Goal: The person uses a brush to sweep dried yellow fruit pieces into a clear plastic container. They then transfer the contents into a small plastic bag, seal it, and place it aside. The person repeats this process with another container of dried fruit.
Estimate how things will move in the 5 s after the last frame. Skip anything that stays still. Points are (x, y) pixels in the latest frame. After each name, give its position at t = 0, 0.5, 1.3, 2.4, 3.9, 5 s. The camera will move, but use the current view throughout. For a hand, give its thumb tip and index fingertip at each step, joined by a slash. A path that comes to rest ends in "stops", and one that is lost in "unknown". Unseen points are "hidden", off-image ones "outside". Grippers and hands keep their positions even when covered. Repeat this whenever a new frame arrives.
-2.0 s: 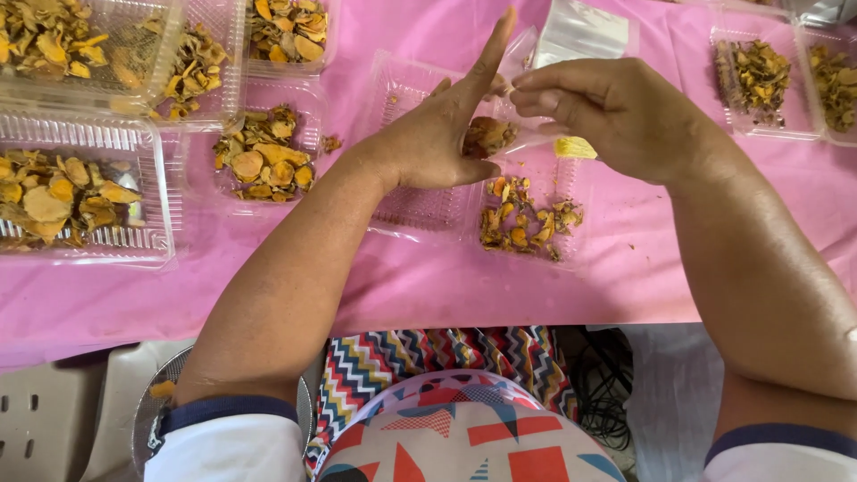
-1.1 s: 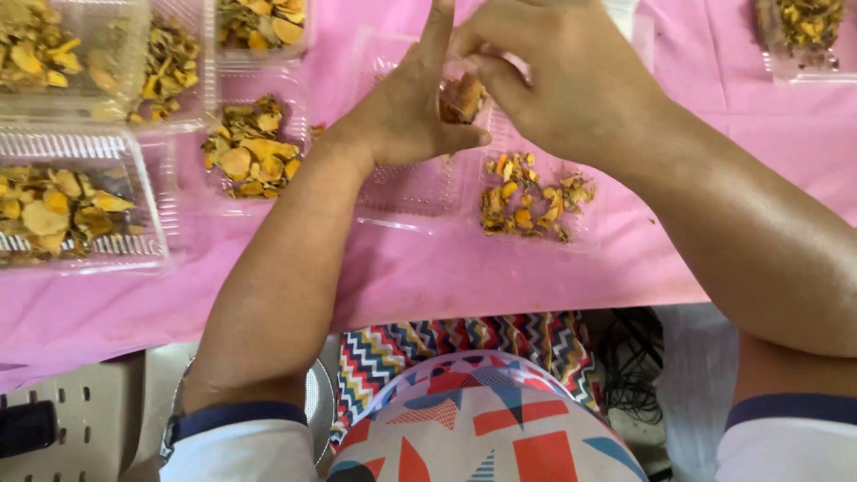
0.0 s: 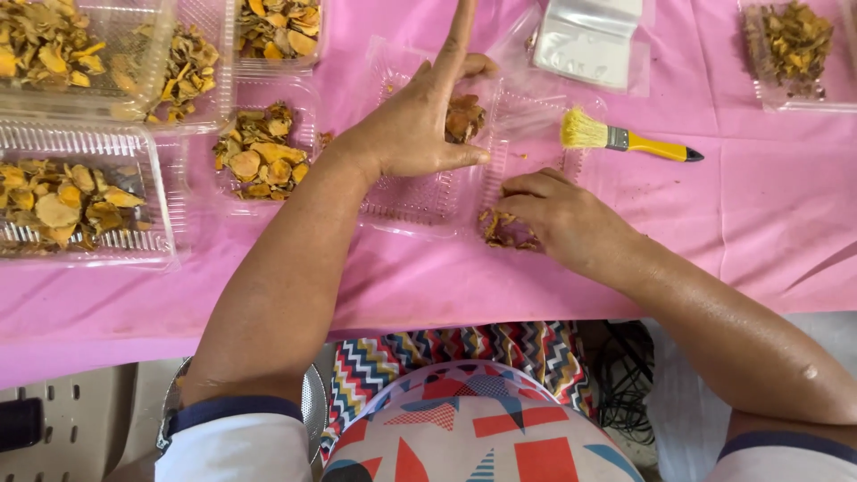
dried yellow fruit bits: (509, 228) (536, 219) (536, 219) (524, 224) (530, 218) (530, 218)
left hand: (491, 161)/(465, 1) (483, 162)/outside (483, 164)/outside (488, 161)/(487, 62) (486, 162)/(484, 43) (488, 165)/(474, 12)
right hand: (519, 219)/(492, 206) (592, 105)/(592, 91) (512, 69)/(493, 68) (575, 213)/(532, 209) (587, 72)/(576, 77) (592, 78)/(581, 73)

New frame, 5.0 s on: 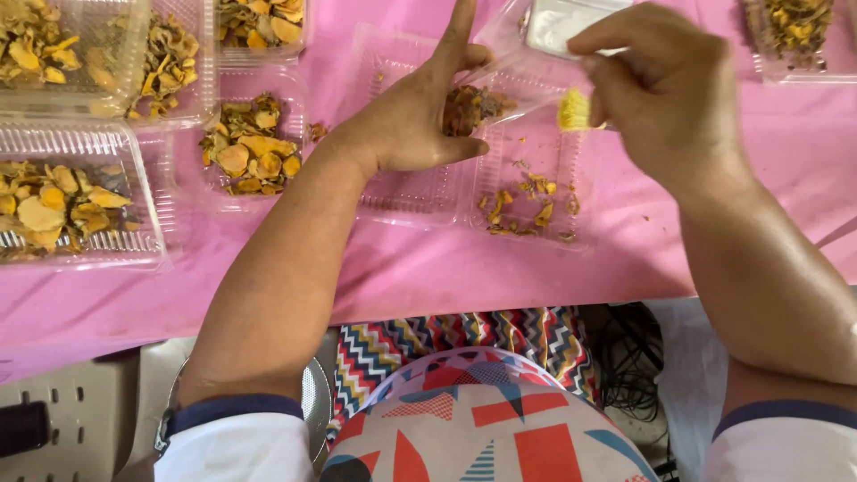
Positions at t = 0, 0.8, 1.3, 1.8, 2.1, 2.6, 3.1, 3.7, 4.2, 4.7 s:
dried yellow fruit bits: (529, 205) (512, 220) (502, 228) (538, 219) (546, 216) (534, 213) (531, 207) (537, 72) hidden hidden
left hand: (483, 152)/outside (483, 149)/(491, 65) (480, 146)/(493, 70) (490, 155)/(494, 61) (490, 157)/(498, 60) (491, 151)/outside (496, 156)/outside (482, 157)/outside (487, 156)/(492, 52) (490, 159)/(493, 61)
right hand: (587, 58)/(576, 54) (533, 207)/(504, 195) (502, 230)/(476, 211) (560, 205)/(525, 166) (574, 223)/(549, 176) (599, 234)/(508, 224) (533, 214)/(521, 207) (543, 81)/(526, 58) (628, 100)/(612, 94) (586, 202)/(574, 207)

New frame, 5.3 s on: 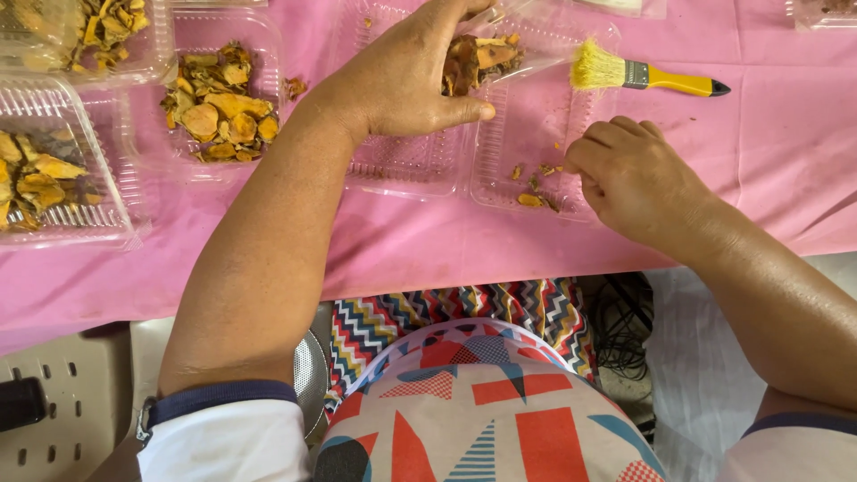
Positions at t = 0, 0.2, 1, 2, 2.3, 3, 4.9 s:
left hand: (489, 118)/outside (490, 121)/(496, 1) (491, 120)/(493, 9) (489, 123)/(494, 13) (500, 128)/outside (495, 131)/outside unknown
right hand: (601, 172)/(578, 170) (573, 159)/(560, 154) (547, 173)/(530, 176) (586, 181)/(533, 173) (578, 181)/(536, 180) (597, 101)/(587, 89) unknown

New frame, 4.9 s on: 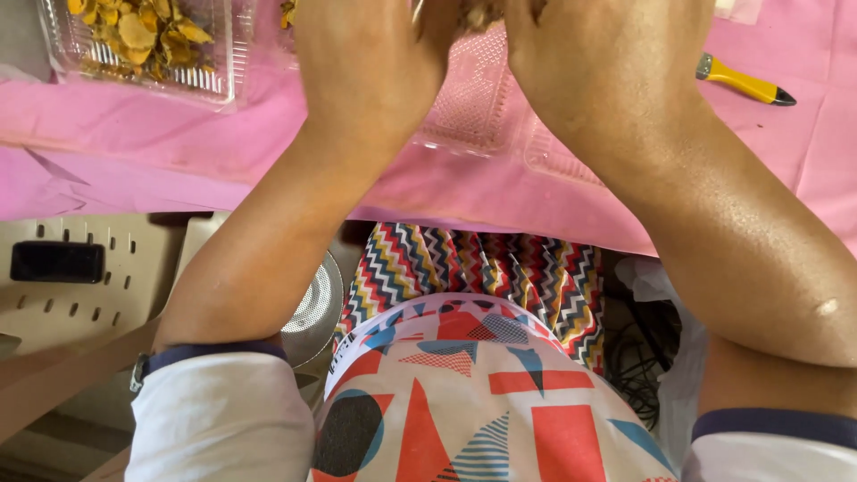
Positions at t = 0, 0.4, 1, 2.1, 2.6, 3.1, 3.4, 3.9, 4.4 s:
small clear plastic bag: hidden (441, 50) (223, 303) (232, 311) (236, 321) (244, 279) (246, 274) (257, 279) hidden

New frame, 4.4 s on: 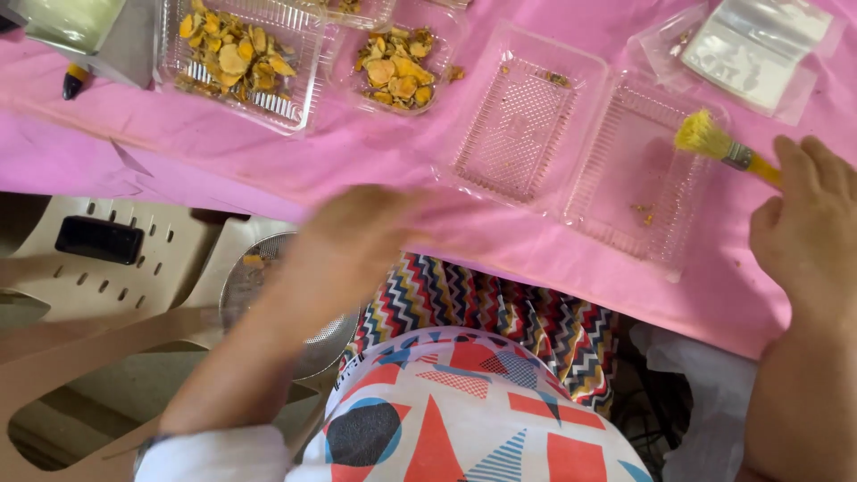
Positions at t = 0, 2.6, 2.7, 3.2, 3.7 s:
yellow paintbrush: (745, 159) (714, 111) (608, 81) outside outside
clear clamshell container of dried slices: (241, 51) (241, 51) (241, 51) (235, 31) (250, 21)
left hand: (394, 227)/(416, 196) outside outside (147, 77)/(148, 62) (151, 73)/(158, 67)
right hand: (783, 205)/(777, 143) (707, 129)/(711, 110) (594, 86)/(596, 65) outside outside

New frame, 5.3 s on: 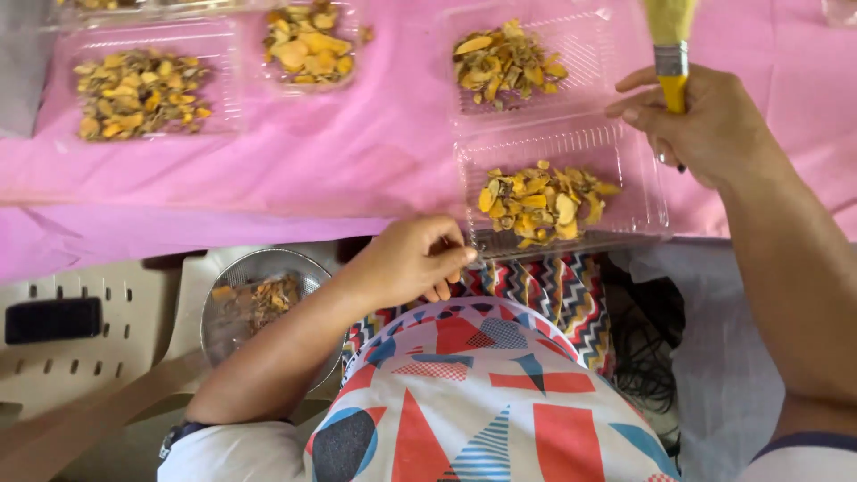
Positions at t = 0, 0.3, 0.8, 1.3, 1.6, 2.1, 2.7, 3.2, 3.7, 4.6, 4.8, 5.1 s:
yellow paintbrush: (672, 70) (650, 53) (639, 60) (560, 23) (605, 10) (589, 34) (545, 104) (685, 92) (705, 101) (655, 88) (674, 75) (747, 87)
clear clamshell container of dried slices: (546, 131) (544, 127) (539, 132) (560, 104) (586, 88) (593, 76) (586, 65) (595, 86) stops
dried yellow fruit slice: hidden hidden hidden hidden hidden hidden hidden hidden hidden (532, 81) (539, 54) (537, 13)
left hand: (474, 256)/(461, 264) (488, 248)/(478, 244) (498, 230)/(517, 228) (415, 199)/(459, 174) (468, 183)/(492, 171) (481, 179)/(505, 171) (477, 176)/(495, 169) (518, 144)/(520, 140) (519, 107)/(522, 120) (524, 76)/(532, 68) (528, 50)/(538, 42) (531, 7)/(539, 11)
right hand: (628, 114)/(620, 95) (628, 89)/(617, 70) (625, 81)/(620, 63) (585, 17)/(557, 25) (646, 34)/(603, 31) (667, 61)/(623, 46) (609, 109)/(578, 111) (706, 124)/(702, 73) (715, 139)/(726, 84) (658, 100)/(656, 86) (690, 71)/(673, 71) (773, 95)/(756, 87)

